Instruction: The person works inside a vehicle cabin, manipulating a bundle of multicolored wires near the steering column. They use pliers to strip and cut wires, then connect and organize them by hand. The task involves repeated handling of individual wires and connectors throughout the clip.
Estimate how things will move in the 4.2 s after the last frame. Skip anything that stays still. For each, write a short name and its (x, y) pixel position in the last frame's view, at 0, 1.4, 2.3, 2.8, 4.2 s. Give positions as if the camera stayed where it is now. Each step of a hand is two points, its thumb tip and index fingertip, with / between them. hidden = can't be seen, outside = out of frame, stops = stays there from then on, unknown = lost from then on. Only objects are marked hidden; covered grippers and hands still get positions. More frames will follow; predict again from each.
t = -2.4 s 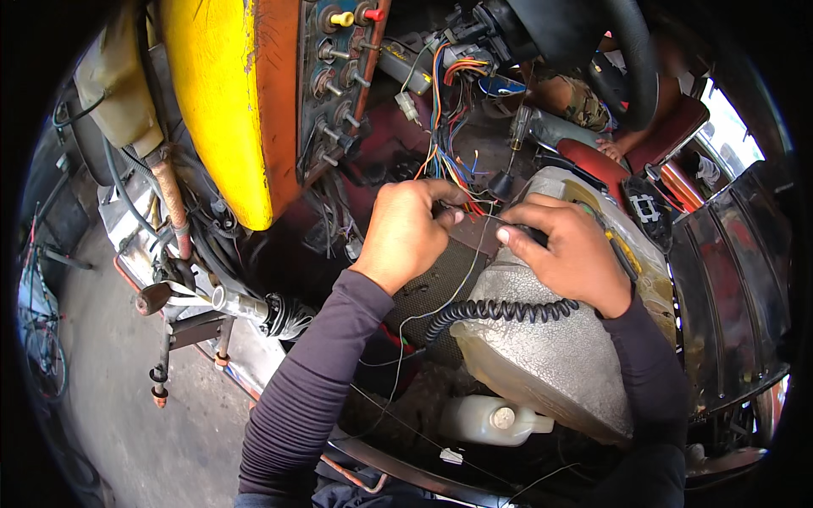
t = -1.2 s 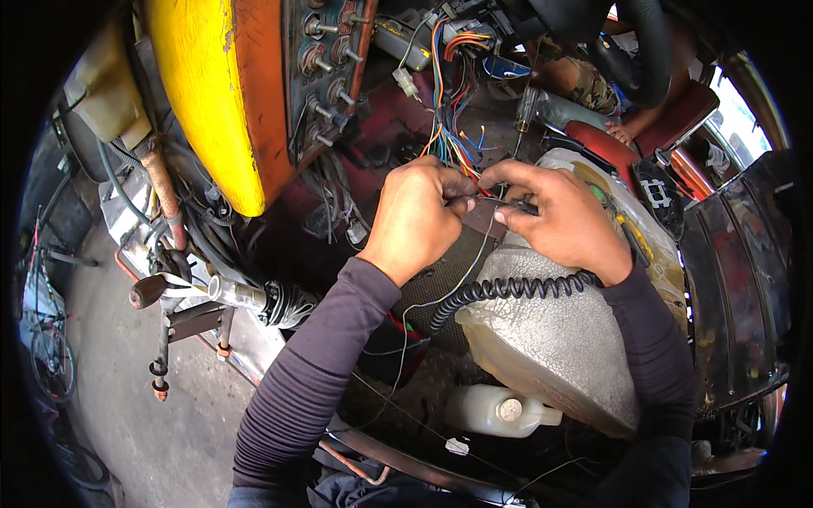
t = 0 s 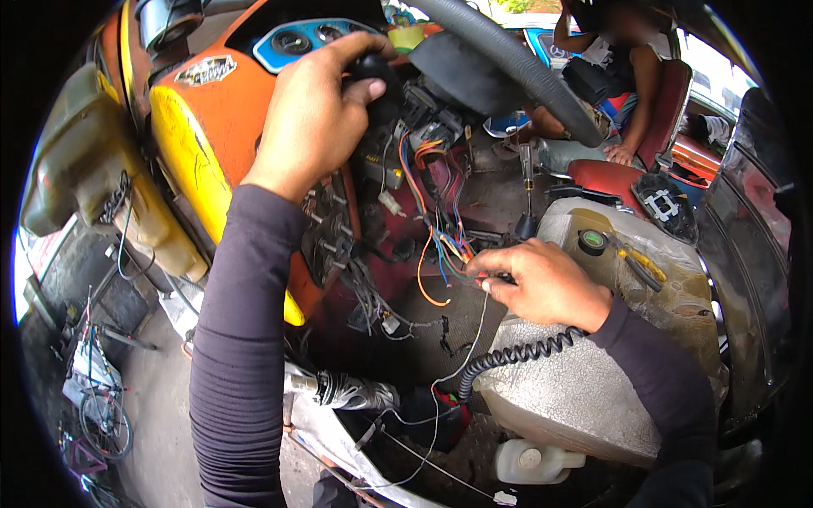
left hand: (376, 86)/(380, 46) (400, 318)/(395, 297) unknown
right hand: (491, 285)/(475, 270) (475, 287)/(456, 264) (490, 286)/(473, 268) stops

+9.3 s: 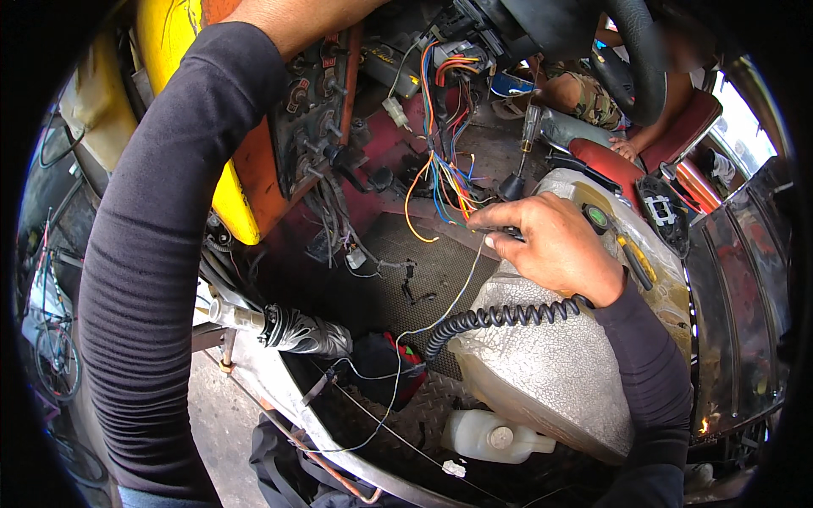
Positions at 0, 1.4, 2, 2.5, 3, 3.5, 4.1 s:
black test probe with coiled cord: hidden (510, 231) (510, 232) (508, 232) (516, 242) (474, 266) hidden
left hand: outside outside outside outside outside (393, 225)/(391, 232) (427, 245)/(434, 258)

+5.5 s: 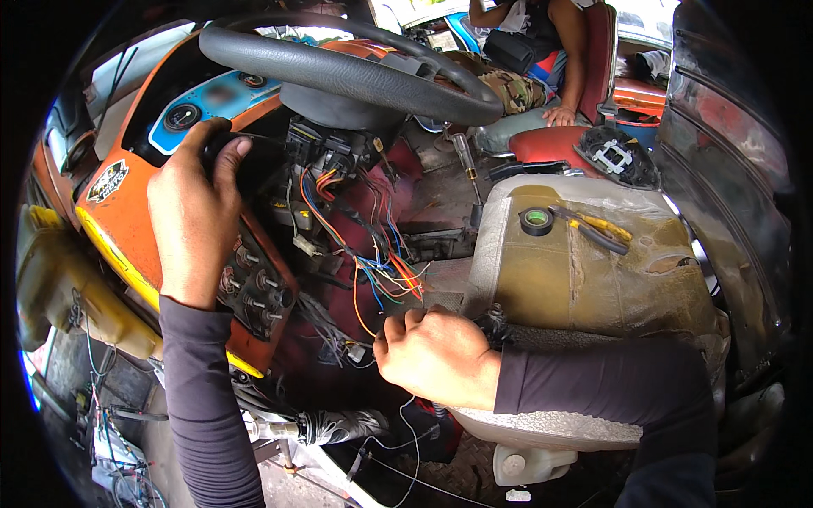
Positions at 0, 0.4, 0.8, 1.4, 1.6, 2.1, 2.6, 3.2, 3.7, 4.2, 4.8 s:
black test probe with coiled cord: (413, 345) (410, 350) (408, 332) (404, 306) (412, 303) (421, 297) (425, 293) (424, 293) (422, 296) (424, 298) (412, 304)
bundle of multicolored wires: (387, 273) (383, 274) (379, 271) (364, 277) (364, 277) (354, 284) (357, 289) (358, 290) (356, 291) (374, 297) (355, 284)
left hand: (239, 142)/(226, 124) (242, 138)/(222, 127) (231, 209)/(203, 184) (358, 347)/(350, 337) (362, 352)/(356, 343) (365, 360)/(359, 349) (371, 361)/(363, 350) (371, 360)/(364, 350) (369, 359)/(362, 349) (280, 258)/(262, 235) (247, 142)/(226, 118)
right hand: (410, 360)/(411, 344) (412, 359)/(412, 345) (414, 337)/(378, 304) (414, 312)/(390, 298) (413, 309)/(392, 298) (414, 305)/(392, 293) (418, 305)/(389, 289) (416, 307)/(388, 292) (412, 306)/(387, 294) (417, 307)/(394, 296) (414, 312)/(385, 300)

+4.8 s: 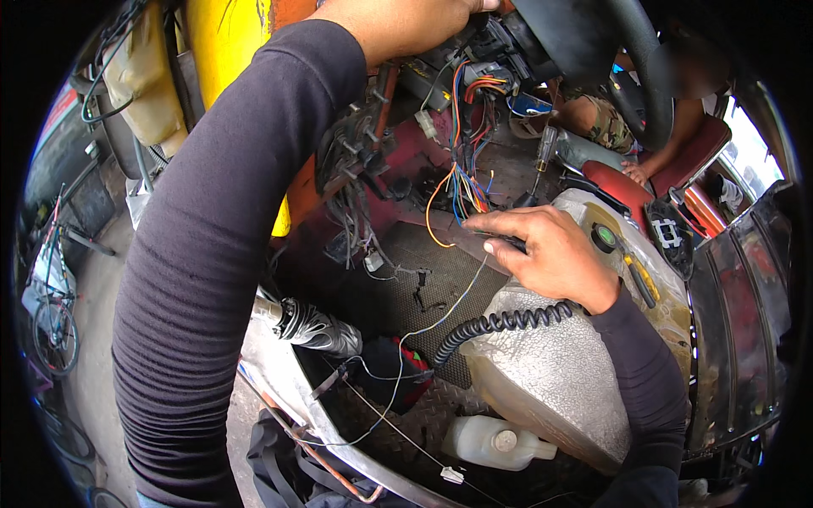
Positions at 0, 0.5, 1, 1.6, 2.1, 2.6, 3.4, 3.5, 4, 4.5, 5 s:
black test probe with coiled cord: (511, 241) (513, 241) (512, 243) (514, 243) (538, 240) (600, 230) (601, 241) (601, 242) (601, 250) stops
long thin gray wire: (432, 326) (432, 326) (432, 326) (432, 326) (432, 326) (488, 260) (507, 261) (508, 261) (495, 259) (498, 266) (482, 271)
bundle of multicolored wires: (465, 190) (468, 191) (466, 191) (466, 192) (477, 199) (477, 199) (473, 207) (474, 207) (470, 202) (482, 199) (482, 201)
left hand: (485, 2)/outside outside outside outside (422, 101)/(410, 72) (487, 272)/(478, 261) (499, 280)/(495, 270) (501, 274)/(496, 266) (490, 258)/(494, 264) (495, 267)/(492, 274) (470, 287)/(472, 281)
right hand: (496, 250)/(474, 223) (497, 249)/(474, 222) (497, 249)/(477, 227) (499, 249)/(479, 229) (518, 244)/(502, 217) (597, 246)/(599, 226) (517, 242)/(520, 254) (515, 246)/(516, 256) (506, 251)/(507, 252) (505, 255)/(506, 256) (520, 242)/(521, 249)

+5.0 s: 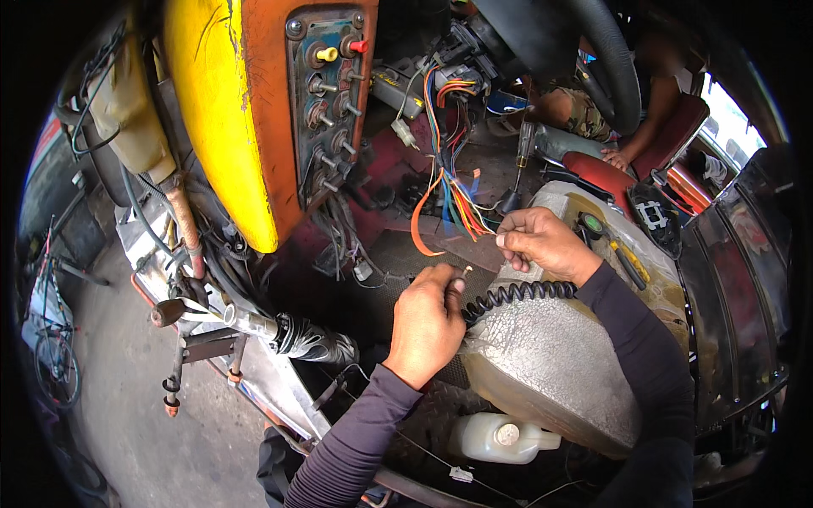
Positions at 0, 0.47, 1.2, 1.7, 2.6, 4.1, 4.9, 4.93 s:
long thin gray wire: (465, 271) (478, 237) (482, 233) (471, 239) (478, 247) outside hidden hidden
bundle of multicolored wires: (457, 201) (456, 194) (456, 194) (459, 197) (462, 199) (444, 216) stops
left hand: (454, 287)/(456, 281) (480, 253)/(477, 234) (480, 238)/(473, 235) (476, 243)/(467, 239) (482, 255)/(472, 245) unknown
right hand: (500, 237)/(502, 244) (492, 253)/(498, 246) (489, 245)/(498, 240) (492, 236)/(489, 248) (487, 234)/(486, 246) (527, 194)/(526, 197) (504, 206)/(506, 207) (497, 207)/(500, 207)

